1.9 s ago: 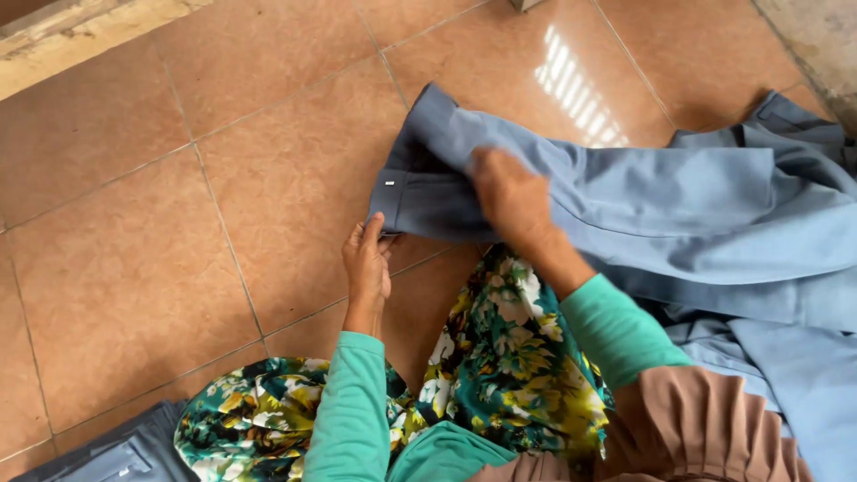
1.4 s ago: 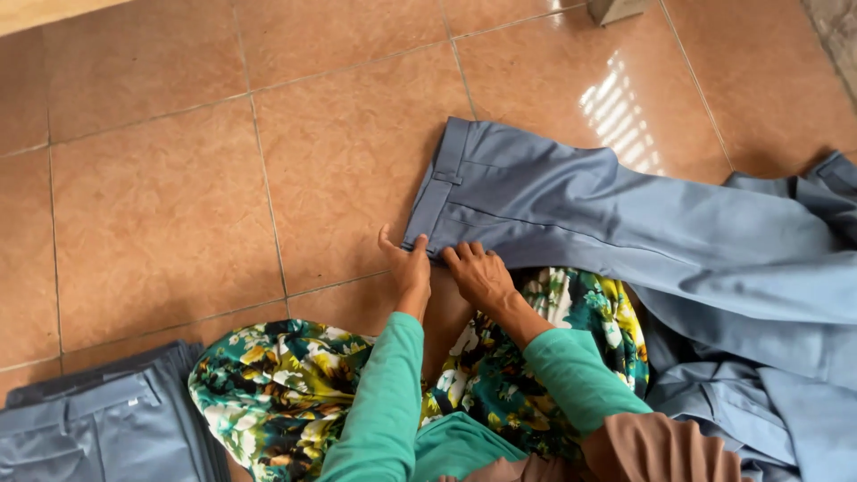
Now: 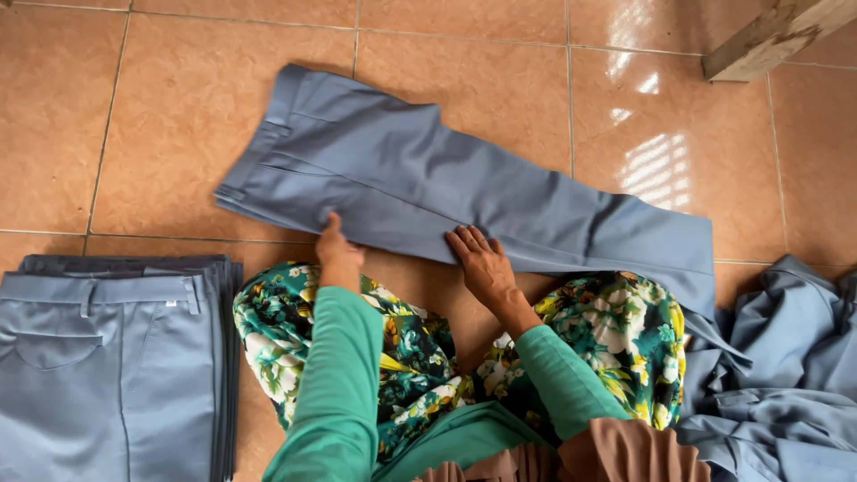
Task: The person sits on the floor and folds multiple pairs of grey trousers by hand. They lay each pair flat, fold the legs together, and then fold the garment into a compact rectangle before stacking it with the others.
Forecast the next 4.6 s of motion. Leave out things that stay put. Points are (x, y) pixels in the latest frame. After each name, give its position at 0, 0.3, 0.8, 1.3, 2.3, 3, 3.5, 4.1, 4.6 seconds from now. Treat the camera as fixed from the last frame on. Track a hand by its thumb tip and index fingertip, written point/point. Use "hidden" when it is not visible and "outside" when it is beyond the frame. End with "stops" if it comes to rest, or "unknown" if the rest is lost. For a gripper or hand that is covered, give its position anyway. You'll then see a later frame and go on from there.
grey trousers: (462, 194) (435, 189) (396, 184) (354, 179) (346, 160) (324, 177) stops
left hand: (330, 203)/(334, 226) (337, 222)/(337, 237) (307, 209)/(312, 225) (413, 226)/(409, 240) (312, 165)/(321, 171) (371, 236)/(368, 244) (356, 222)/(341, 228) (330, 219)/(322, 224) (338, 214)/(327, 215)
right hand: (468, 260)/(449, 234) (467, 261)/(449, 233) (490, 259)/(474, 233) (488, 252)/(472, 231) (554, 216)/(530, 214) (527, 240)/(552, 231) (537, 245)/(544, 250) (525, 259)/(534, 263) (531, 254)/(559, 223)

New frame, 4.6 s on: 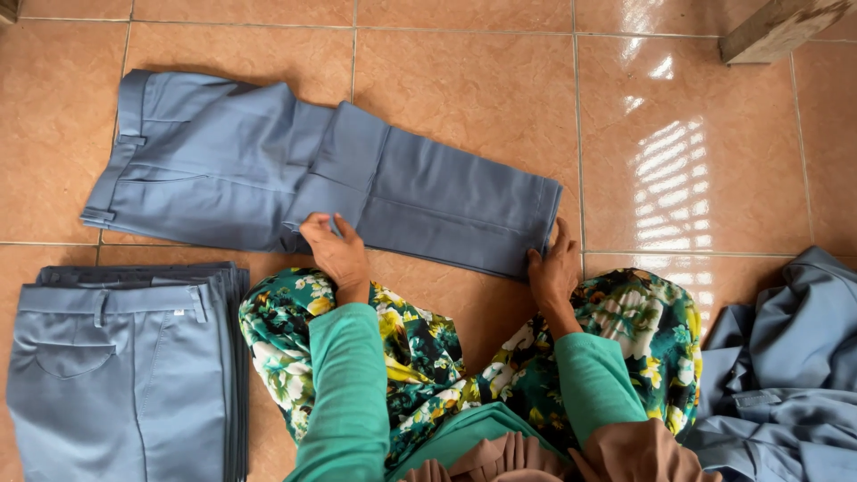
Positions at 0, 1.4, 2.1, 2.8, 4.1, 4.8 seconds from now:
grey trousers: (321, 174) (339, 188) (342, 191) (341, 197) (414, 189) (391, 193)
left hand: (337, 217)/(325, 219) (423, 201)/(408, 174) (425, 201)/(417, 174) (409, 230)/(398, 212) (455, 198)/(462, 198) (398, 214)/(379, 195)
right hand: (534, 252)/(563, 219) (527, 188)/(540, 165) (540, 195)/(551, 173) (558, 221)/(578, 212) (528, 202)/(535, 175) (560, 223)/(574, 199)

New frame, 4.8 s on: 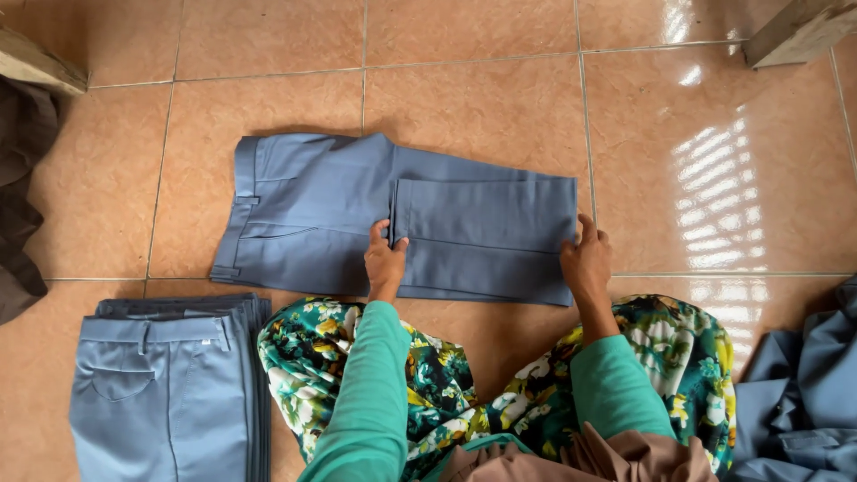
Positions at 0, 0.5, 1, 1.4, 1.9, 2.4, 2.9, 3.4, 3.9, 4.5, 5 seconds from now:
grey trousers: (395, 221) (417, 228) (417, 228) (418, 230) (417, 231) (403, 225) (400, 221) (410, 225) (419, 219) (441, 224) (525, 234)
left hand: (405, 241)/(386, 223) (435, 262)/(412, 234) (475, 241)/(469, 215) (492, 246)/(489, 218) (371, 182)/(376, 170) (281, 159)/(270, 169) (263, 186)/(247, 191) (262, 246)/(239, 229) (429, 251)/(421, 228) (461, 281)/(450, 254) (583, 283)/(580, 265)
right hand: (566, 245)/(580, 219) (601, 242)/(618, 216) (534, 232)/(546, 208) (505, 240)/(513, 214) (491, 227)/(486, 207) (403, 218)/(401, 193) (408, 216)/(405, 196) (407, 213)/(413, 187) (593, 246)/(625, 229) (617, 228)/(614, 208) (621, 235)/(633, 199)

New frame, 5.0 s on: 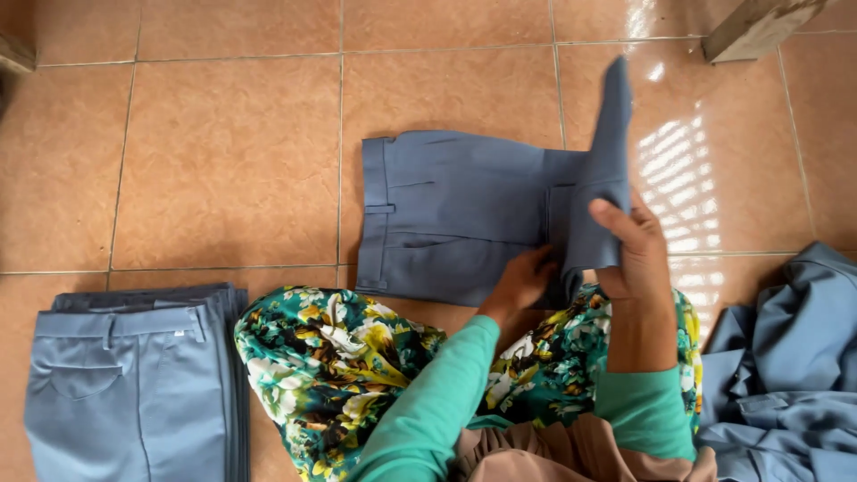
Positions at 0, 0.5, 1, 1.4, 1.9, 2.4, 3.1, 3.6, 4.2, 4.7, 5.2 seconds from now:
grey trousers: (502, 214) (466, 218) (456, 219) (454, 214) (450, 219) (445, 218) (446, 220) (444, 222) (458, 227) (453, 242) (413, 263)
left hand: (556, 263)/(553, 246) (385, 218)/(407, 223) (378, 220)/(371, 206) (435, 234)/(435, 202) (430, 241)/(413, 218) (428, 242)/(416, 217) (430, 242)/(416, 219) (428, 242)/(412, 220) (407, 266)/(366, 254) (410, 276)/(407, 271) (421, 230)/(351, 219)
right hand: (592, 206)/(602, 173) (410, 250)/(419, 226) (452, 249)/(449, 233) (438, 233)/(441, 209) (493, 219)/(506, 192) (493, 170)/(502, 146) (508, 224)/(528, 198) (498, 265)/(511, 233) (486, 286)/(513, 242) (475, 330)/(486, 260) (471, 287)/(468, 276)

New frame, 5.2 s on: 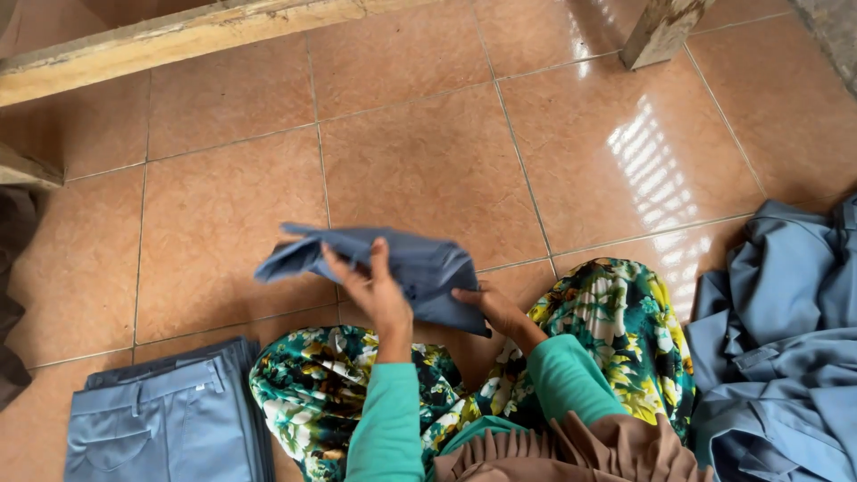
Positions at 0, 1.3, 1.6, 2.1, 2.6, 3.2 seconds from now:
grey trousers: (388, 274) (436, 235) (437, 233) (437, 234) (432, 232) (427, 276)
left hand: (380, 236)/(322, 240) (471, 276)/(465, 250) (429, 261)/(424, 238) (401, 275)/(392, 262) (449, 293)/(445, 304) (400, 314)/(397, 316)
right hand: (450, 292)/(449, 284) (473, 262)/(476, 236) (470, 268)/(478, 239) (470, 268)/(480, 239) (470, 265)/(476, 240) (508, 229)/(521, 235)

